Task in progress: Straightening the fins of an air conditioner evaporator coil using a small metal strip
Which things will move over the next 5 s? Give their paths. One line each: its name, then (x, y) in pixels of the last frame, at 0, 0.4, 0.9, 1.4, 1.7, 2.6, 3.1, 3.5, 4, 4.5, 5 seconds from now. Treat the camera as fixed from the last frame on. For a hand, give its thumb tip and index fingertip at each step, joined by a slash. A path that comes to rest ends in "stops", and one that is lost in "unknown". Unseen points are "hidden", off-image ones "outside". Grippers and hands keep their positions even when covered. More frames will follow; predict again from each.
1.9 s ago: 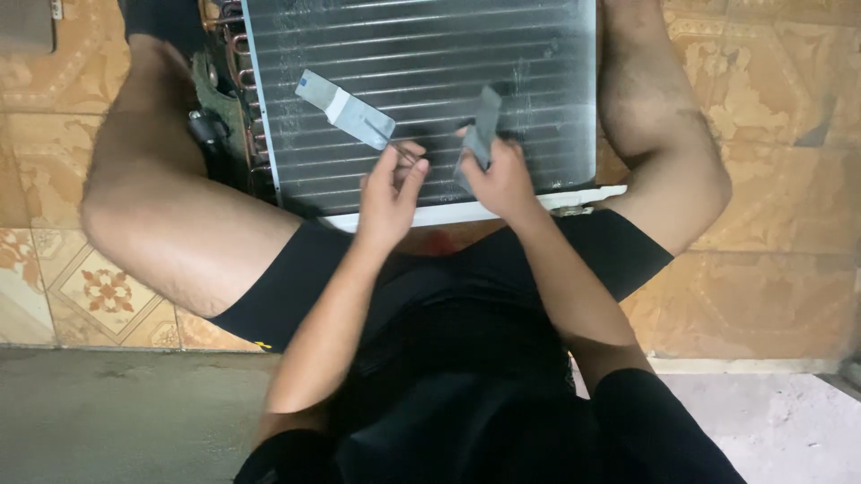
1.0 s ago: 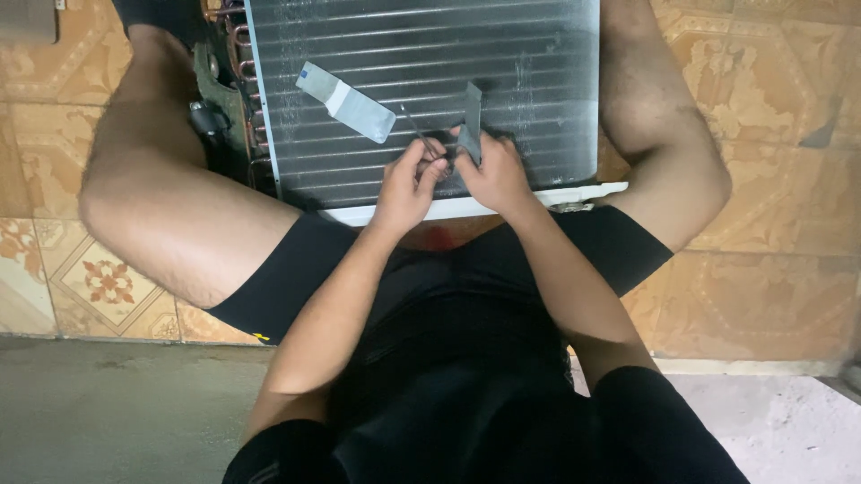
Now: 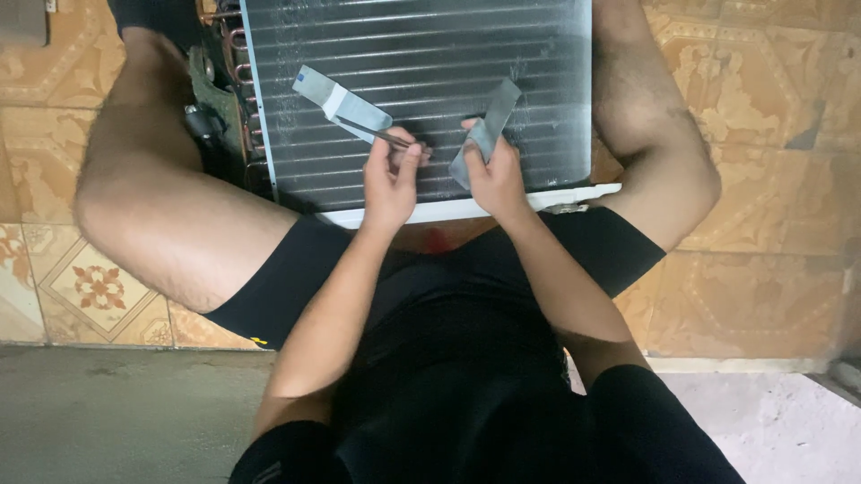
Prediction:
bent flat metal strip: (484, 133) (467, 133) (466, 132) (463, 134) (461, 136) (464, 133) (460, 135) (457, 136) (458, 135) (456, 135) (468, 137)
thin metal tweezers: (382, 136) (419, 143) (421, 144) (421, 142) (424, 142) (410, 142) (425, 144) (421, 142) (420, 142) (423, 143) (407, 139)
left hand: (417, 147)/(415, 141) (442, 168)/(440, 164) (445, 169)/(440, 168) (446, 168)/(442, 165) (447, 169)/(444, 166) (431, 162)/(432, 154) (444, 171)/(445, 164) (441, 169)/(442, 164) (439, 167)/(443, 157) (441, 169)/(442, 163) (432, 161)/(432, 156)
right hand: (469, 147)/(460, 126) (458, 154)/(449, 142) (457, 153)/(447, 143) (453, 156)/(447, 146) (452, 159)/(450, 143) (451, 155)/(452, 159) (449, 151)/(464, 172) (449, 149)/(460, 172) (449, 148)/(463, 172) (449, 154)/(451, 162) (453, 154)/(444, 146)

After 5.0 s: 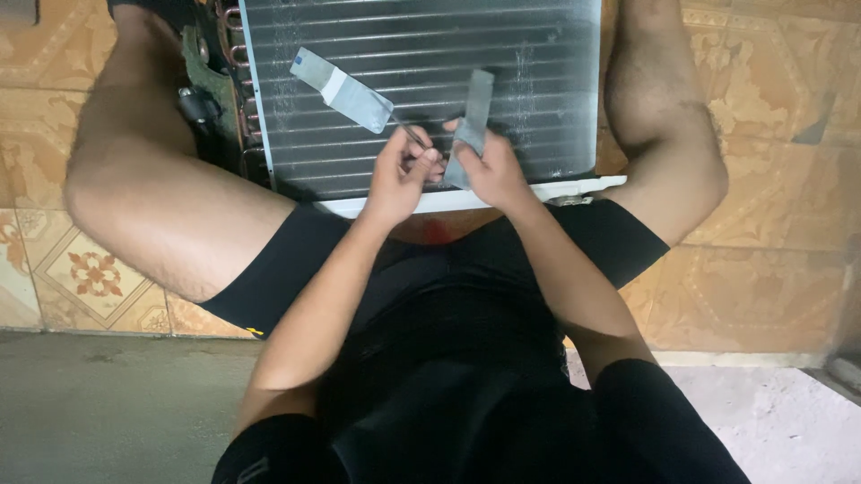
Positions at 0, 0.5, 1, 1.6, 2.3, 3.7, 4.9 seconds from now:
thin metal tweezers: (408, 130) (418, 135) (424, 126) stops

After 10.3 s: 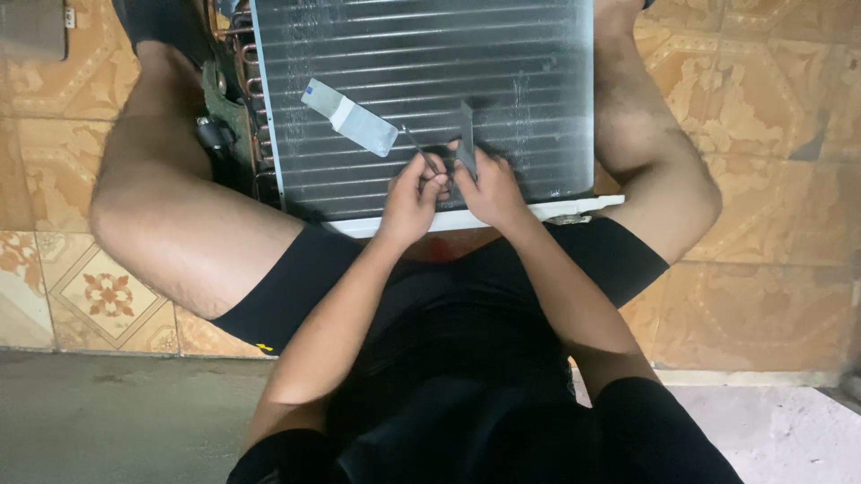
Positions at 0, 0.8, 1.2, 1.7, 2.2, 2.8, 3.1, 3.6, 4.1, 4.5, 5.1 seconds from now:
bent flat metal strip: (467, 144) (492, 146) (503, 150) (505, 153) (492, 156) (499, 130) (490, 126) (490, 123) (493, 126) (499, 124) (518, 128)
thin metal tweezers: (422, 155) (390, 147) (386, 143) (397, 141) (390, 144) (405, 147) (408, 140) (415, 137) (411, 138) (411, 143) (426, 138)
left hand: (443, 174)/(444, 173) (417, 160)/(417, 150) (413, 159)/(413, 142) (416, 159)/(420, 143) (412, 157)/(420, 147) (422, 158)/(428, 153) (423, 150)/(430, 144) (432, 153)/(438, 148) (441, 159)/(436, 146) (440, 161)/(432, 147) (457, 157)/(452, 145)
right hand: (460, 165)/(449, 152) (474, 154)/(464, 137) (479, 150)/(487, 138) (485, 142)/(493, 130) (479, 142)/(475, 123) (482, 136)/(484, 115) (477, 143)/(476, 119) (473, 135)/(475, 111) (480, 135)/(479, 103) (483, 133)/(482, 101) (503, 136)/(507, 110)

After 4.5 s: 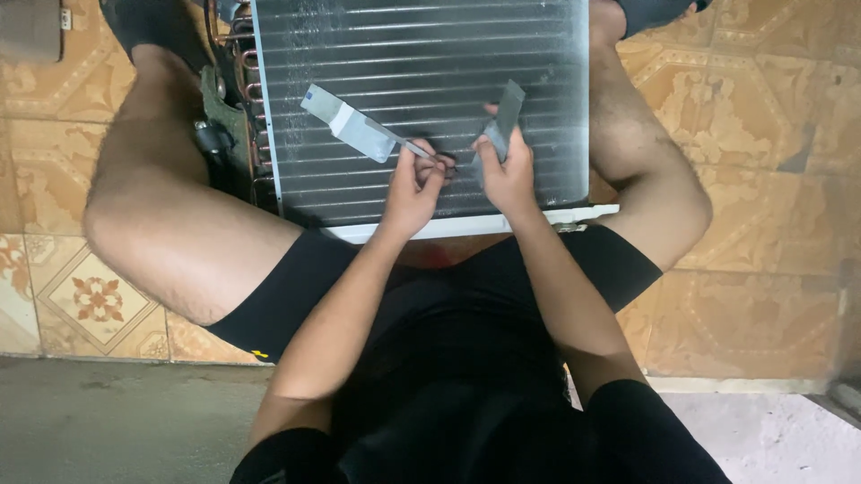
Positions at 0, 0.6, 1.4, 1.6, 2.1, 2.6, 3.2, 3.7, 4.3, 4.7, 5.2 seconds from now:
bent flat metal strip: (499, 130) (518, 134) (518, 128) (521, 127) (519, 127) (511, 127) stops
thin metal tweezers: (412, 148) (427, 143) (434, 137) (436, 136) (441, 140) (450, 144) (453, 141) (453, 146) (450, 142) stops
left hand: (440, 166)/(433, 152) (457, 162)/(453, 151) (461, 156)/(457, 146) (463, 156)/(459, 146) (464, 157)/(462, 148) (469, 161)/(471, 153) stops
right hand: (484, 139)/(483, 108) (504, 142)/(508, 117) (504, 137)/(507, 110) (504, 137)/(507, 112) (502, 138)/(506, 112) (499, 137)/(500, 112) (493, 141)/(495, 114) stops

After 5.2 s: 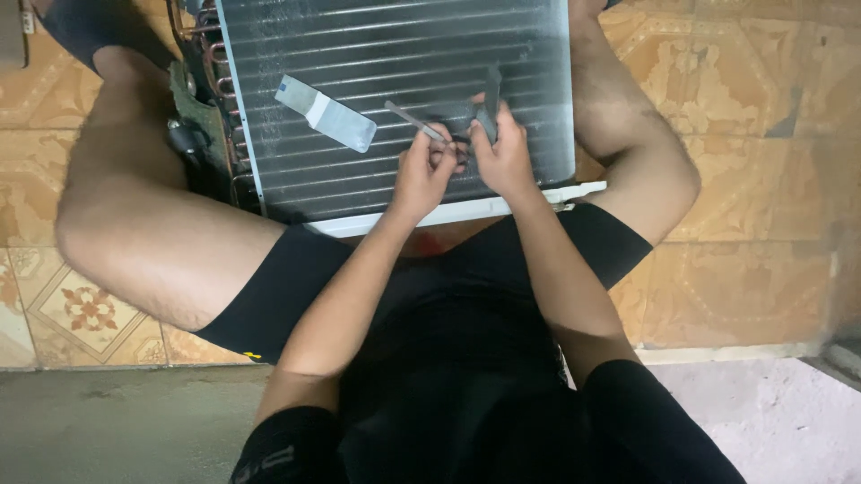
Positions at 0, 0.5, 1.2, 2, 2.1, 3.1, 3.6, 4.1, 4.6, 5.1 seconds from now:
thin metal tweezers: (424, 128) (423, 130) (420, 130) (420, 125) (419, 124) (421, 126) (406, 122) (413, 124) (423, 126) (394, 103)
left hand: (452, 147)/(450, 139) (450, 146)/(446, 140) (448, 145)/(446, 137) (447, 146)/(445, 133) (447, 146)/(443, 132) (447, 145)/(443, 133) (436, 134)/(432, 124) (441, 136)/(441, 125) (445, 139)/(446, 130) (430, 128)/(426, 116)
right hand: (475, 124)/(470, 101) (477, 123)/(473, 100) (471, 123)/(466, 100) (475, 120)/(474, 93) (476, 122)/(474, 93) (472, 123)/(469, 99) (484, 111)/(485, 85) (474, 116)/(473, 89) (469, 118)/(468, 93) (485, 105)/(486, 86)

